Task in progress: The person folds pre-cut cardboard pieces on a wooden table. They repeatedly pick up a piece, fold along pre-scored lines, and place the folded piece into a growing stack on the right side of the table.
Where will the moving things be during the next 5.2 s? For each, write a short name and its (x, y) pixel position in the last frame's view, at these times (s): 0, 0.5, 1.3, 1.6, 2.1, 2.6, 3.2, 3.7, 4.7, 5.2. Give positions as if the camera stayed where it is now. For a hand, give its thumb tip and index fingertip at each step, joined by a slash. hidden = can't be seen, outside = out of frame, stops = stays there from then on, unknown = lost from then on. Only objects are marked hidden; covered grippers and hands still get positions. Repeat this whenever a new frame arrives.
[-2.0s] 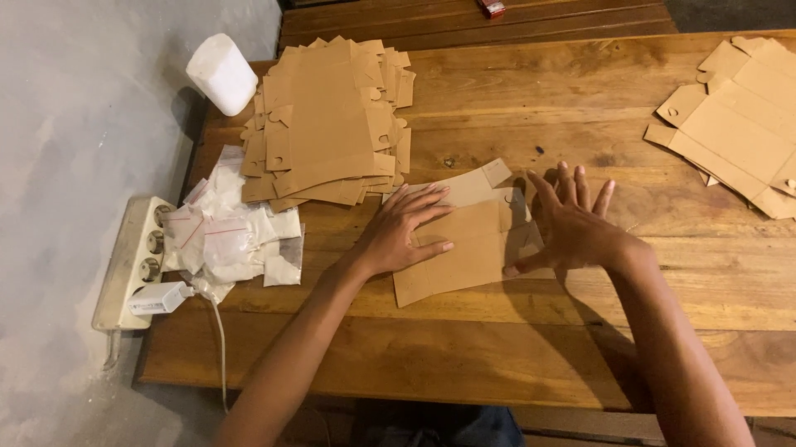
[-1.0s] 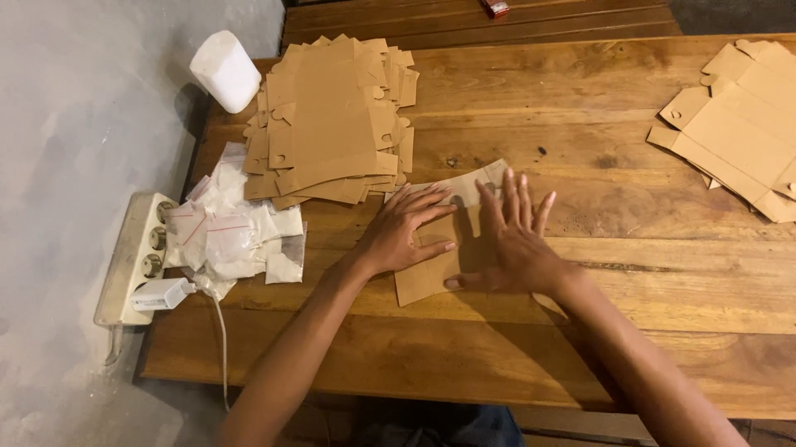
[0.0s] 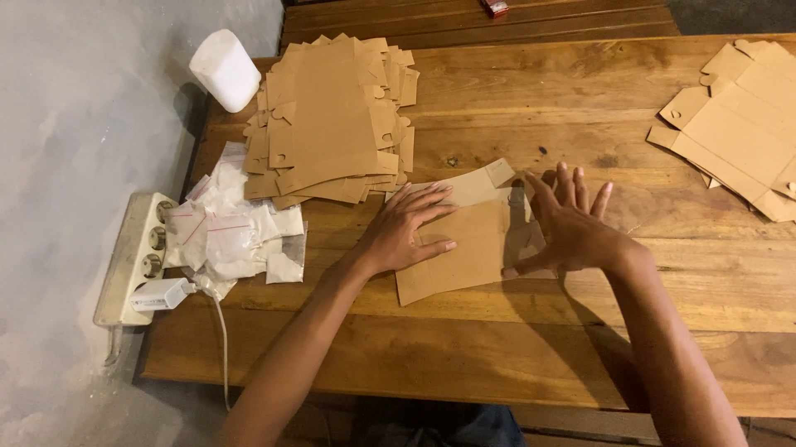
right hand: (506, 286)/(525, 175) (482, 285)/(509, 170) (420, 291)/(439, 198) (468, 289)/(486, 180) (499, 283)/(517, 173) (425, 297)/(448, 200) (478, 295)/(476, 202) (513, 275)/(520, 179) (448, 294)/(476, 193) (529, 237)/(536, 164)

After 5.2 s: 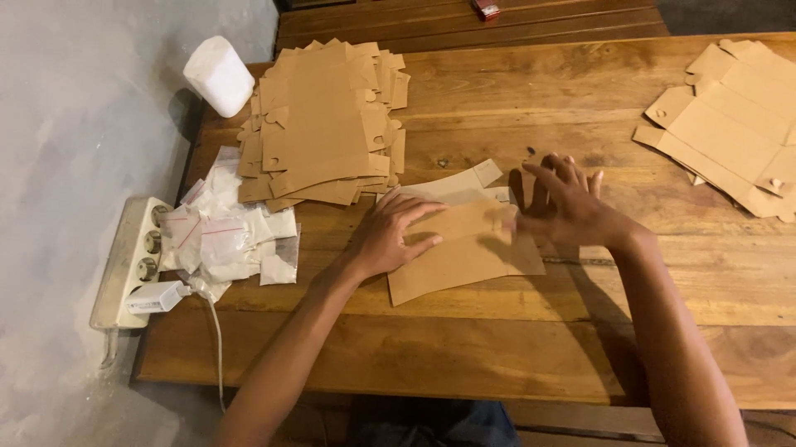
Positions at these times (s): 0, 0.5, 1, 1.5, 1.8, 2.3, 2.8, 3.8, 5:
pre-cut brown cardboard box blank: (458, 236) (478, 259) (480, 272) (475, 253) (474, 253) (495, 264) (480, 224) (423, 236) (445, 247)
left hand: (440, 241)/(446, 208) (488, 368)/(506, 344) (503, 380)/(497, 331) (493, 344)/(492, 294) (506, 363)/(487, 307) (508, 371)/(496, 312) (475, 299)/(474, 228) (409, 186)/(387, 143) (456, 245)/(474, 211)
right hand: (519, 236)/(524, 165) (519, 180)/(514, 162) (512, 196)/(491, 169) (517, 173)/(517, 167) (530, 185)/(529, 186) (553, 201)/(558, 156) (550, 194)/(560, 205) (450, 262)/(443, 223) (494, 268)/(501, 161)

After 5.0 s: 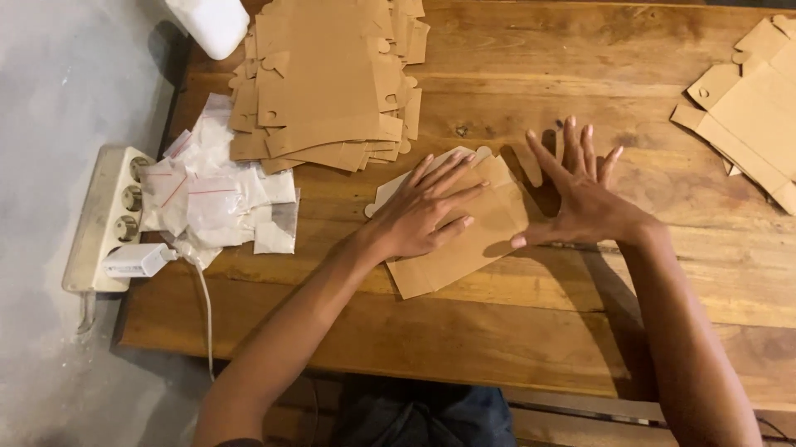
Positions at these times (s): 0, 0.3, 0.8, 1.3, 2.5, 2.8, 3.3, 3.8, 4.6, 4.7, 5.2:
left hand: (468, 222)/(490, 186) (475, 226)/(489, 183) (477, 235)/(486, 189) (477, 237)/(476, 191) (468, 239)/(468, 196) (477, 234)/(483, 187) (476, 230)/(486, 181) (467, 236)/(470, 192) (474, 230)/(485, 181) stops
right hand: (506, 250)/(524, 133) (515, 246)/(534, 134) (459, 277)/(487, 150) (436, 284)/(460, 164) (420, 294)/(450, 173) (468, 277)/(494, 145) (504, 249)/(531, 142) (415, 294)/(445, 175) (515, 242)/(546, 141) (516, 242)/(544, 141) (472, 278)/(501, 149)

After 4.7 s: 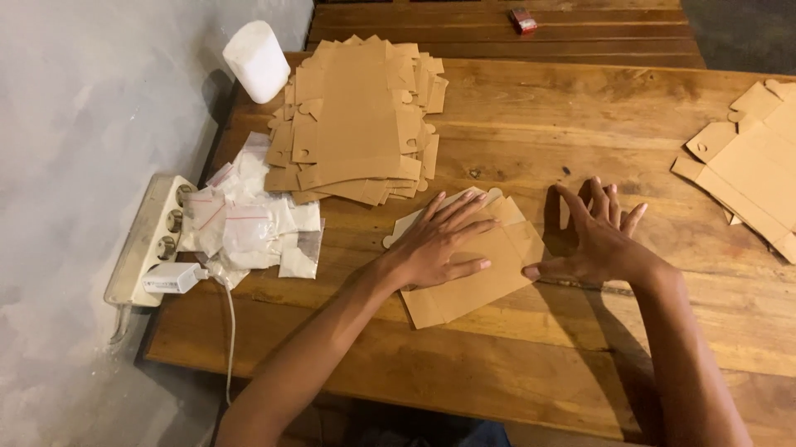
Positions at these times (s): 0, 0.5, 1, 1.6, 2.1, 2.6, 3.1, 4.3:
right hand: (526, 277)/(552, 185) (484, 311)/(512, 191) (444, 324)/(470, 209) (520, 292)/(539, 198) (487, 307)/(512, 190) (444, 322)/(472, 209) (516, 281)/(547, 187) (453, 312)/(493, 203)

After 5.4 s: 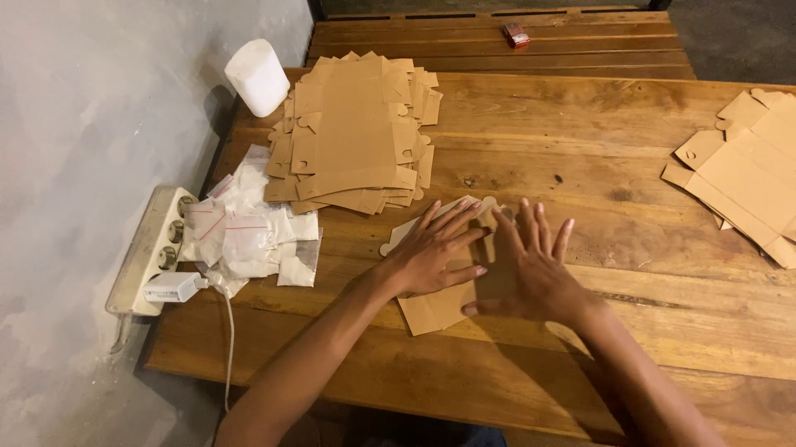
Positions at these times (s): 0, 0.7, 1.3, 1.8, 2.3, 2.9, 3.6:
left hand: (487, 276)/(485, 236) (485, 274)/(489, 230) (482, 275)/(476, 215) (477, 274)/(478, 216) (484, 277)/(483, 214) stops
right hand: (469, 317)/(493, 207) (460, 320)/(483, 211) (510, 294)/(540, 192) (441, 324)/(470, 215) (474, 314)/(498, 201) (505, 294)/(533, 193) (437, 332)/(469, 216)

